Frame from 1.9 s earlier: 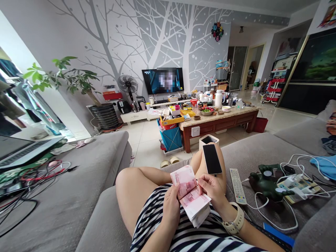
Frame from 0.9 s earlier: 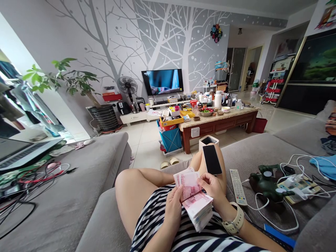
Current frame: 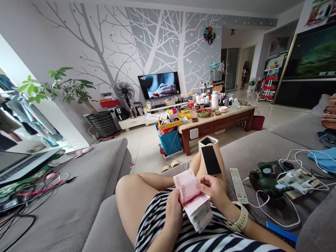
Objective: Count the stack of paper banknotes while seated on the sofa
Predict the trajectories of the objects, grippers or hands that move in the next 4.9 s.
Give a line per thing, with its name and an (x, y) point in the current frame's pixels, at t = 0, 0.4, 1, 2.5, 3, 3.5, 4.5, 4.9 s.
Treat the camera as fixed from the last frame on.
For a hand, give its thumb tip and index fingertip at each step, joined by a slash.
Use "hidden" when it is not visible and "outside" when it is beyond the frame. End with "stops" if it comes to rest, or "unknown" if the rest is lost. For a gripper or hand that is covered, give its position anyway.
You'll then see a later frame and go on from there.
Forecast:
left hand: (183, 187)/(189, 193) (182, 186)/(188, 191) (182, 186)/(190, 189) (182, 186)/(188, 190) (183, 187)/(190, 190) (184, 188)/(189, 189) stops

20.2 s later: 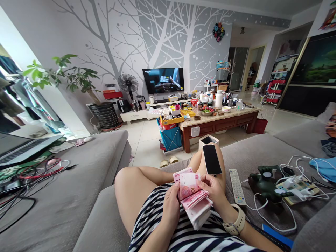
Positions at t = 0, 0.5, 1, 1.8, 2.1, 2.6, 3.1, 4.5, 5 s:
left hand: (179, 183)/(185, 182) (180, 183)/(185, 184) (183, 183)/(187, 184) (183, 183)/(188, 184) (180, 183)/(185, 183) (182, 184)/(187, 183) (182, 183)/(188, 185) (182, 184)/(187, 188) (182, 184)/(187, 190)

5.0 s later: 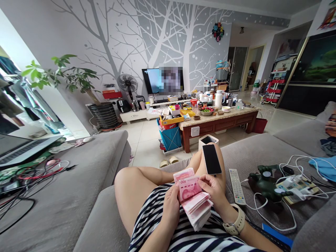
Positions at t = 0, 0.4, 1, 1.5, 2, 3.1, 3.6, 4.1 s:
stack of pink banknotes: (193, 197) (193, 198) (194, 197) (193, 197) (193, 198) (188, 194) (184, 193) (179, 181)
left hand: (182, 184)/(187, 190) (182, 183)/(187, 186) (187, 185)/(189, 184) (179, 184)/(185, 183) (180, 184)/(186, 184) (176, 181)/(180, 180) (174, 179)/(180, 177) (172, 174)/(176, 171)
right hand: (197, 181)/(198, 185) (198, 180)/(199, 185) (198, 180)/(200, 184) (198, 181)/(199, 186) (199, 181)/(200, 186) (201, 186)/(196, 185) (195, 194)/(190, 185) (186, 183)/(184, 175)

